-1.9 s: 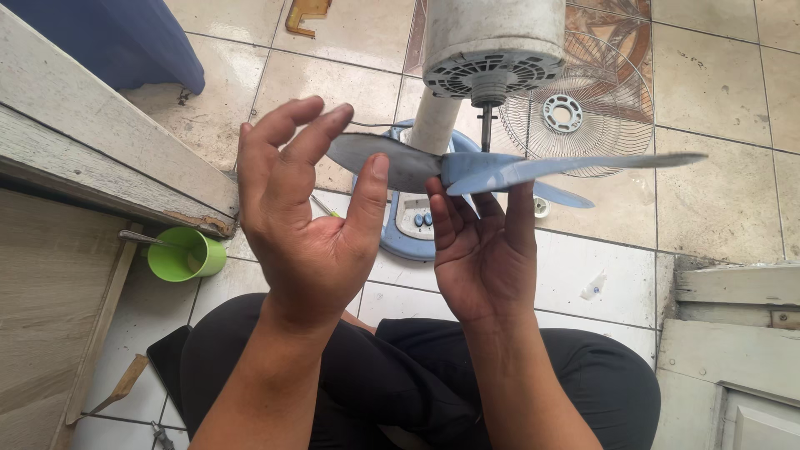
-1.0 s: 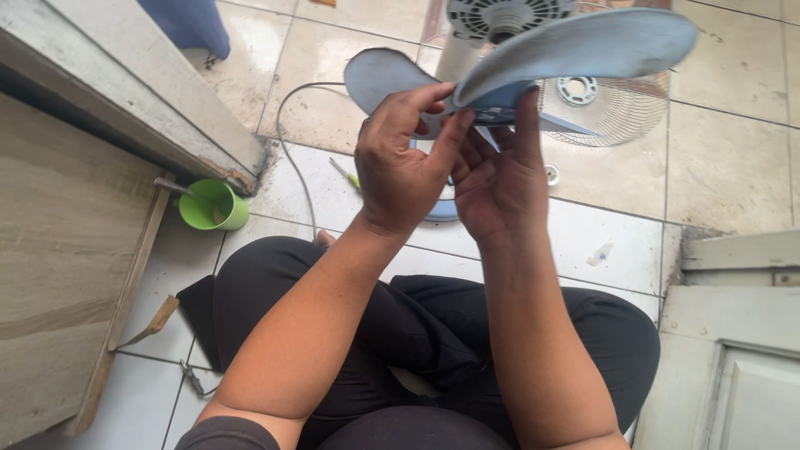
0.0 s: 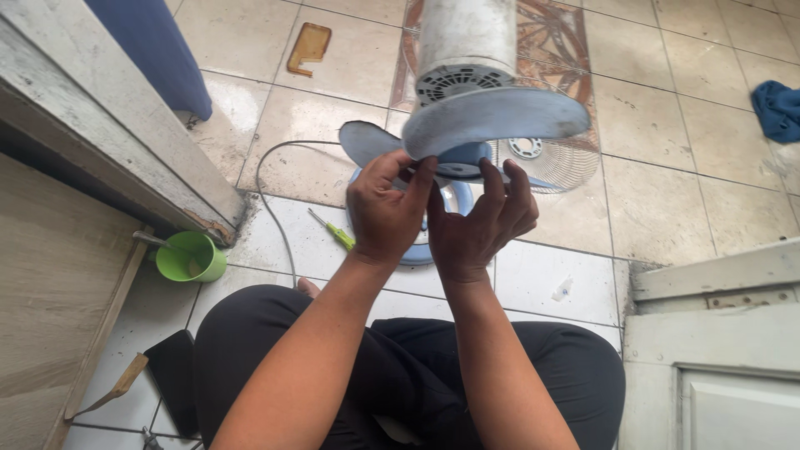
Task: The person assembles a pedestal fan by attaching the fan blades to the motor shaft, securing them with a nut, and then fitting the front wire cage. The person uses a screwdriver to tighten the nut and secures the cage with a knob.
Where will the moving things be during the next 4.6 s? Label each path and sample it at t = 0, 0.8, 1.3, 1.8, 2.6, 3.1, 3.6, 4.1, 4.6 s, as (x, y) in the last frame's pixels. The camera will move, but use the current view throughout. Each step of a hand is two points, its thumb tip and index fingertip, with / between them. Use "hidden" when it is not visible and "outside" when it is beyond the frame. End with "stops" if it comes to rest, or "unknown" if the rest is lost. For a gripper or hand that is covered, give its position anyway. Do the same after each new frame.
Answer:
blue three-blade fan propeller: (458, 157) (452, 156) (452, 157) (453, 167) (444, 136) (463, 174) (461, 185) (464, 187) (468, 189)
left hand: (434, 159)/(424, 156) (309, 193)/(302, 165) (197, 208)/(228, 178) (373, 197)/(396, 178) (420, 192)/(436, 168) (370, 185)/(363, 177) unknown
right hand: (431, 174)/(490, 162) (420, 171)/(482, 152) (422, 175)/(482, 155) (422, 179)/(482, 162) (484, 169)/(458, 160) (437, 197)/(496, 187) (426, 199)/(494, 193) (426, 203)/(493, 187) (434, 208)/(472, 191)

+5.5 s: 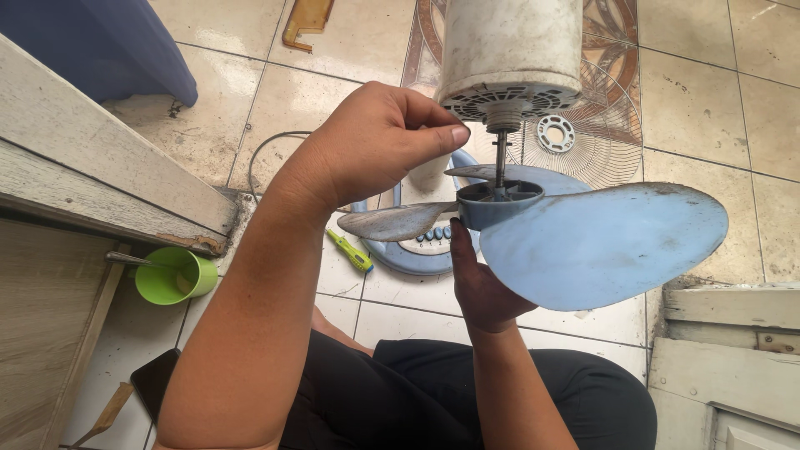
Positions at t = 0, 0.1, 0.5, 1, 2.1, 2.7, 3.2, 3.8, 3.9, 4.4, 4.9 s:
blue three-blade fan propeller: (500, 205) (496, 206) (526, 206) (513, 213) (517, 238) (616, 244) (690, 250) outside outside (689, 263) (649, 278)
left hand: (465, 139)/(461, 133) (465, 134)/(455, 129) (445, 84)/(439, 83) (453, 74)/(442, 70) (457, 122)/(436, 116) (507, 161)/(497, 163) (483, 156)/(490, 163) (487, 160)/(495, 171) (490, 160)/(494, 171) (513, 167)/(496, 172) (523, 184)/(510, 182)
right hand: (453, 226)/(523, 210) (455, 226)/(537, 213) (459, 210)/(558, 207) (466, 208)/(556, 206) (476, 221)/(565, 214) (594, 237)/(594, 212) (604, 231)/(580, 214) (649, 261)/(610, 223) (658, 252)/(620, 214) (618, 234)/(637, 228) (606, 246)/(636, 248)

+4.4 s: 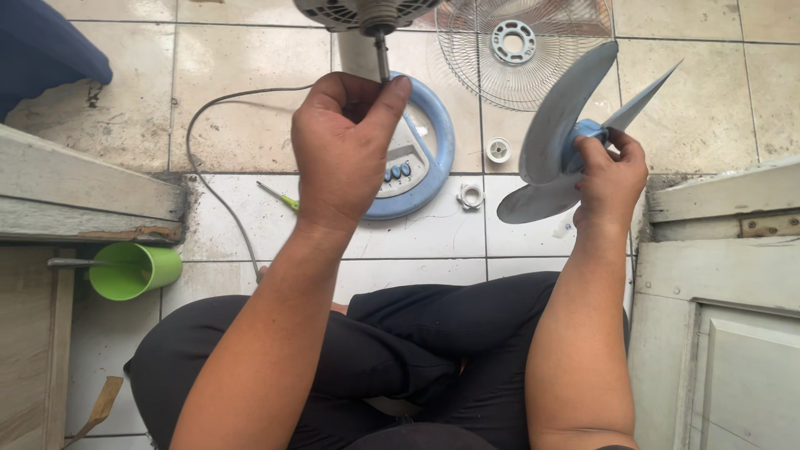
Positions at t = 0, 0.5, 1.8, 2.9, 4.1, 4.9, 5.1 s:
blue three-blade fan propeller: (584, 146) (567, 186) (576, 166) stops
green-handled screwdriver: (289, 201) (289, 201) (288, 239) (410, 136) (439, 104) (427, 60) (466, 62)
left hand: (402, 80)/(396, 92) (415, 97)/(416, 101) (352, 90)/(353, 92) (421, 90)/(428, 98) (409, 95)/(412, 101) (403, 80)/(405, 87) (404, 79)/(405, 90)
right hand: (582, 139)/(607, 129) (578, 156)/(614, 152) (328, 238)/(332, 222) (476, 180)/(464, 140) (491, 137)/(478, 90) (469, 141)/(466, 89) (491, 145)/(494, 91)

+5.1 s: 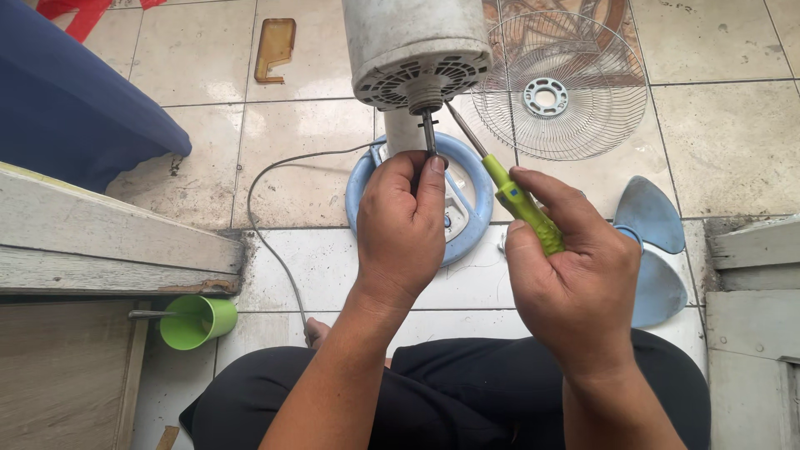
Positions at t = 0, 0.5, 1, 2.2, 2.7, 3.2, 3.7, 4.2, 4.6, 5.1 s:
green-handled screwdriver: (500, 177) (492, 162) (473, 156) (476, 159) (476, 162) (464, 165) (473, 169) (474, 168) (479, 160) (474, 181)
left hand: (436, 161)/(436, 168) (442, 160)/(443, 176) (442, 166)/(445, 178) (441, 164)/(443, 178) (443, 165)/(445, 180) (444, 162)/(442, 182) (446, 162)/(444, 182) (446, 163)/(441, 185) (445, 163)/(442, 182) (448, 170)/(448, 188)
right hand: (520, 221)/(521, 173) (505, 207)/(510, 159) (477, 208)/(484, 162) (474, 205)/(496, 167) (472, 197)/(490, 192) (472, 190)/(477, 176) (495, 177)/(477, 189) (501, 183)/(474, 195) (479, 179)/(468, 184) (487, 205)/(477, 208)

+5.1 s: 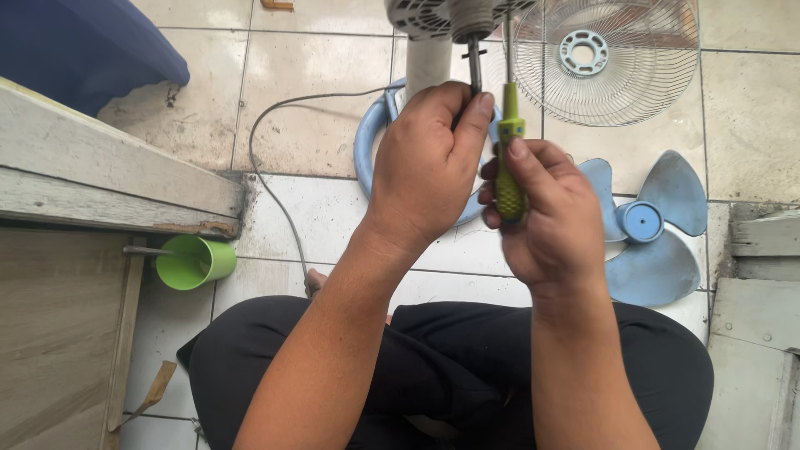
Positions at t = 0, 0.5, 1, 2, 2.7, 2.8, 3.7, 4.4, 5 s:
green-handled screwdriver: (510, 117) (508, 105) (492, 75) (481, 88) (484, 93) (481, 89) (489, 85) (487, 87) (495, 82)
left hand: (485, 100)/(480, 124) (485, 97)/(483, 119) (478, 82)/(475, 102) (469, 80)/(478, 101) (470, 76)/(480, 94) (467, 80)/(477, 95) (470, 78)/(481, 90) (468, 73)/(489, 87) (470, 76)/(487, 80)
right hand: (523, 147)/(509, 150) (503, 144)/(507, 146) (497, 124)/(496, 127) (513, 116)/(475, 128) (514, 106)/(482, 127) (500, 109)/(479, 129) (502, 104)/(475, 121) (502, 114)/(476, 113) (484, 113)/(489, 121)

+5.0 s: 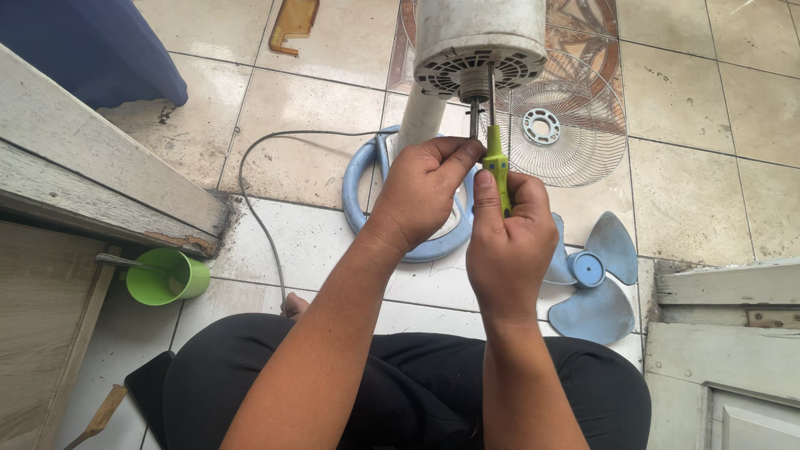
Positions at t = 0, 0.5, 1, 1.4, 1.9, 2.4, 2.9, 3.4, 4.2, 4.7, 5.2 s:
green-handled screwdriver: (495, 153) (483, 150) (504, 167) (469, 186) (455, 159) (456, 161) (460, 141) (462, 147) (465, 157) (495, 193) (521, 185)
left hand: (475, 145)/(484, 150) (472, 139)/(489, 152) (484, 142)/(493, 148) (475, 156)/(438, 149) (461, 158)/(451, 171) (469, 157)/(453, 162) (475, 146)/(465, 156) (468, 174)/(463, 185) (485, 158)/(461, 147) (479, 148)/(483, 160) (484, 155)/(494, 165)
right hand: (485, 174)/(487, 181) (504, 173)/(473, 179) (519, 198)/(517, 185) (484, 208)/(468, 202) (472, 180)/(452, 175) (476, 180)/(446, 171) (453, 196)/(446, 189) (481, 178)/(466, 199) (488, 192)/(449, 209) (499, 222)/(491, 214) (518, 214)/(512, 203)

